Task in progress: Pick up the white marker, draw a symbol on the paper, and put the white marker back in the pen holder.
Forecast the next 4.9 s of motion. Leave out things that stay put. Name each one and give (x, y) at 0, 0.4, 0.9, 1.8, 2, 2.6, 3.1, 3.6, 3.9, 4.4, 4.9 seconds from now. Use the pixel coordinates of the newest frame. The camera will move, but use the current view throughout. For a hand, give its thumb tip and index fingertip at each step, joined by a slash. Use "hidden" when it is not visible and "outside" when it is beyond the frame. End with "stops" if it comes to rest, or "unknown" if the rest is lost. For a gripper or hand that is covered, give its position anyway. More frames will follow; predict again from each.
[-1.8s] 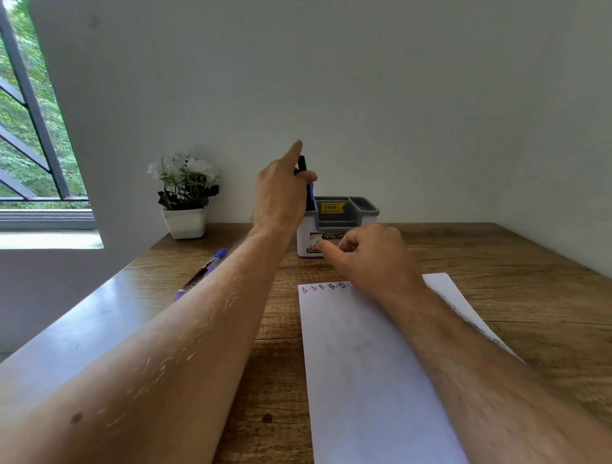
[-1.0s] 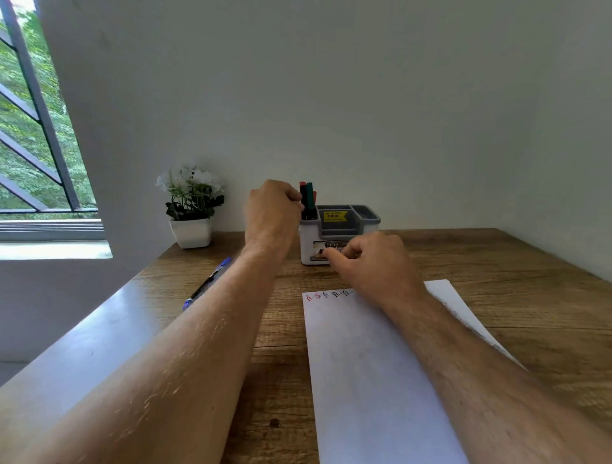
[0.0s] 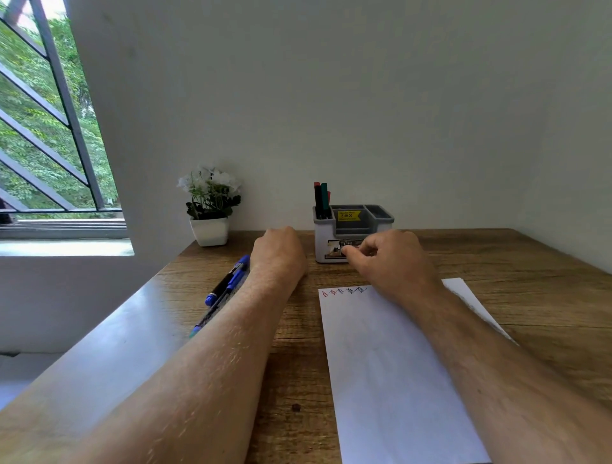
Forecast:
white marker with black cap: hidden (309, 264) (358, 222) (366, 224) (362, 229) (391, 211) (390, 209) (399, 251) (391, 255) (387, 259) (385, 258)
left hand: (297, 257)/(290, 248) (321, 231)/(312, 225) (342, 192)/(335, 187) (349, 201)/(350, 204) (337, 199)/(339, 201) (329, 224)/(340, 225) (380, 311)/(354, 297) (348, 295)/(347, 294) (343, 297)/(349, 291) stops
right hand: (343, 243)/(353, 260) (340, 240)/(346, 252) (358, 230)/(351, 217) (355, 217)/(352, 233) (346, 218)/(351, 245) (395, 217)/(380, 200) (383, 217)/(380, 210) (362, 260)/(359, 261) (361, 271)/(369, 274) (358, 277)/(372, 279) (358, 276)/(368, 278)

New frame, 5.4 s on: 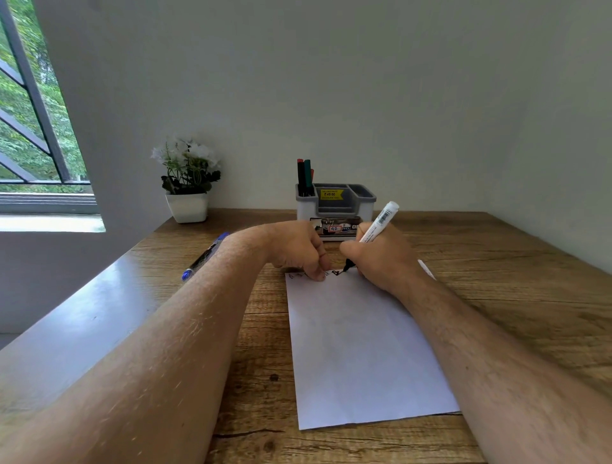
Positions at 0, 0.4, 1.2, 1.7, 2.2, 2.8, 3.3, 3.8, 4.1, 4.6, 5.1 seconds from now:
white marker with black cap: (372, 232) (387, 219) (368, 208) (336, 212) (333, 208) (332, 188) (323, 134) (330, 149) (335, 159) (346, 179) (346, 179)
left hand: (322, 277)/(330, 271) (312, 219)/(330, 223) (316, 205)/(337, 203) (304, 177)/(299, 187) (306, 177)/(300, 186) (323, 175)/(299, 154) (322, 125)/(313, 98) (324, 161)/(325, 143) (317, 161)/(318, 157) (302, 171)/(294, 168) (253, 221)/(253, 216)
right hand: (343, 247)/(361, 245) (350, 226)/(358, 228) (362, 203)/(359, 206) (337, 221)/(342, 219) (338, 212)/(343, 224) (367, 191)/(362, 207) (357, 196)/(358, 211) (352, 195)/(354, 215) (352, 196)/(353, 216) (353, 196)/(355, 218) (349, 200)/(354, 224)

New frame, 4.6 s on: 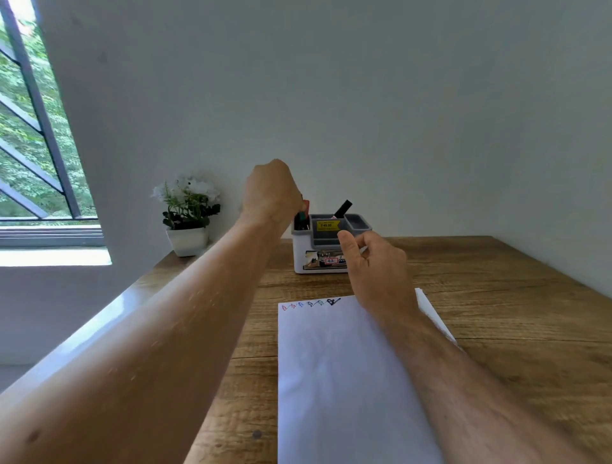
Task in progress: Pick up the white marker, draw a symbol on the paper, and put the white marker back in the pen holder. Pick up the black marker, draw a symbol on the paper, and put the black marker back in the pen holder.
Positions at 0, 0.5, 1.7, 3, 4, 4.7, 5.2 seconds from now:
black marker with teal end: hidden hidden (315, 260) (326, 244) (385, 254) (374, 271) (370, 273)
left hand: (297, 203)/(289, 201) (249, 254)/(250, 249) (304, 225)/(305, 214) (310, 217)/(312, 220) (298, 245)/(316, 244) (329, 310)/(337, 301) (328, 309)/(336, 299)
right hand: (344, 231)/(349, 252) (341, 235)/(348, 257) (330, 230)/(318, 261) (336, 244)/(340, 269) (356, 234)/(356, 244) (345, 287)/(349, 293) (342, 289)/(348, 295)

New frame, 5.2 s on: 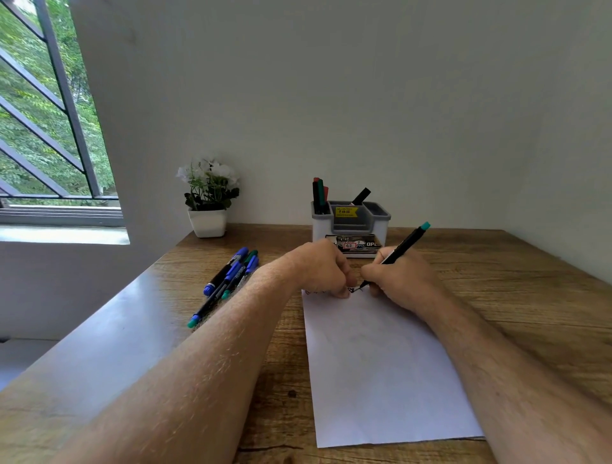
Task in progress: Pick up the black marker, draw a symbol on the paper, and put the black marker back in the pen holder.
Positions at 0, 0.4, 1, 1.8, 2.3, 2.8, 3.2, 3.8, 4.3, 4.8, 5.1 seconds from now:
black marker with teal end: (396, 255) (396, 255) (403, 249) (397, 237) (386, 232) (389, 229) (386, 220) (370, 171) (381, 182) (364, 189) (364, 189)
left hand: (347, 291)/(355, 282) (347, 291)/(355, 283) (355, 264)/(359, 266) (324, 221)/(340, 213) (341, 220)/(334, 220) (351, 224)/(337, 220) (355, 216)/(341, 206) (369, 155)/(363, 139) (383, 186)/(380, 166) (364, 186)/(359, 180) (298, 224)/(298, 221)
right hand: (363, 272)/(369, 278) (360, 272)/(367, 280) (367, 264)/(377, 270) (377, 228)/(377, 233) (365, 227)/(365, 222) (372, 222)/(370, 226) (375, 215)/(371, 221) (364, 222)/(352, 257) (364, 222)/(352, 260) (355, 233)/(349, 263) (353, 234)/(348, 264)

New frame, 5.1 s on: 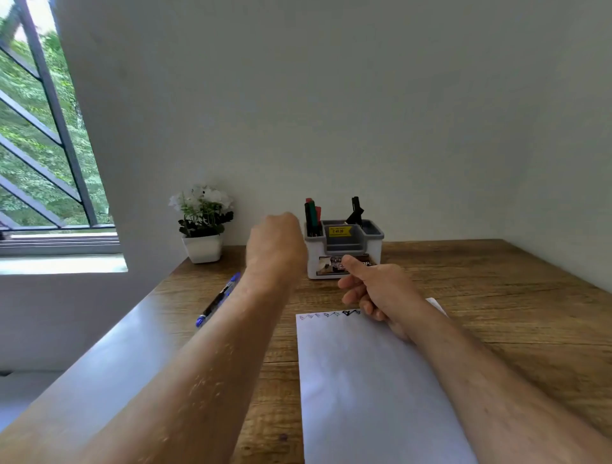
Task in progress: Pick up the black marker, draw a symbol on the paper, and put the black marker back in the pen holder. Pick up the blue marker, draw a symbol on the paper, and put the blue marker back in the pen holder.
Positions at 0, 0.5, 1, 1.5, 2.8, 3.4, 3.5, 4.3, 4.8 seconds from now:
blue-capped marker with teal end: hidden hidden hidden (326, 286) (352, 265) (364, 269) (365, 264) (401, 273) (404, 276)
left hand: (290, 248)/(290, 245) (245, 275)/(247, 267) (267, 277)/(265, 272) (314, 240)/(315, 234) (336, 232)/(339, 237) (312, 221)/(313, 221) (318, 228)/(314, 224) (357, 305)/(350, 296) (360, 317)/(363, 306)
right hand: (345, 256)/(342, 287) (344, 258)/(342, 287) (343, 258)/(341, 287) (342, 254)/(335, 284) (348, 248)/(347, 276) (362, 262)/(348, 260) (362, 255)/(349, 242) (376, 260)/(370, 272) (372, 286)/(377, 296)

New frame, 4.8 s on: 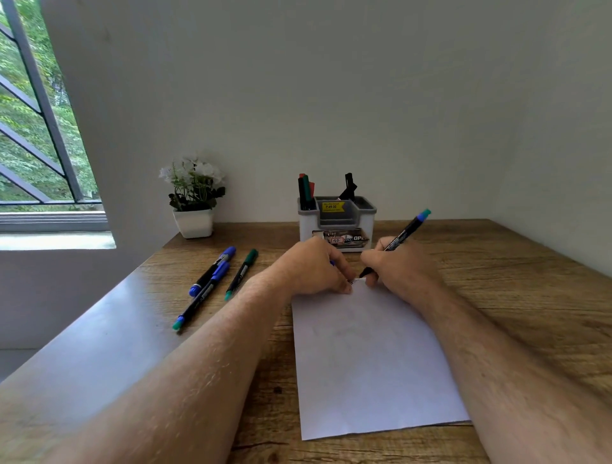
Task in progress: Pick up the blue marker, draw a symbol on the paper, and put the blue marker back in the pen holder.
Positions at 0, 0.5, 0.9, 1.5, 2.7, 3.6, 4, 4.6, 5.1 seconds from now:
blue-capped marker with teal end: (397, 242) (394, 243) (391, 245) (397, 240) (390, 224) (383, 219) (370, 212) (333, 161) (358, 180)
left hand: (352, 287)/(355, 277) (351, 286)/(355, 277) (352, 287)/(356, 277) (353, 287)/(357, 278) (319, 234)/(338, 223) (347, 231)/(348, 214) (340, 203)/(335, 193) (331, 147)/(323, 137) (363, 172)/(349, 154)
right hand: (364, 257)/(370, 266) (363, 259)/(370, 269) (363, 258)/(365, 269) (367, 255)/(377, 266) (362, 222)/(365, 226) (364, 213)/(363, 223) (362, 201)/(349, 222) (345, 220)/(343, 259) (359, 210)/(351, 251)

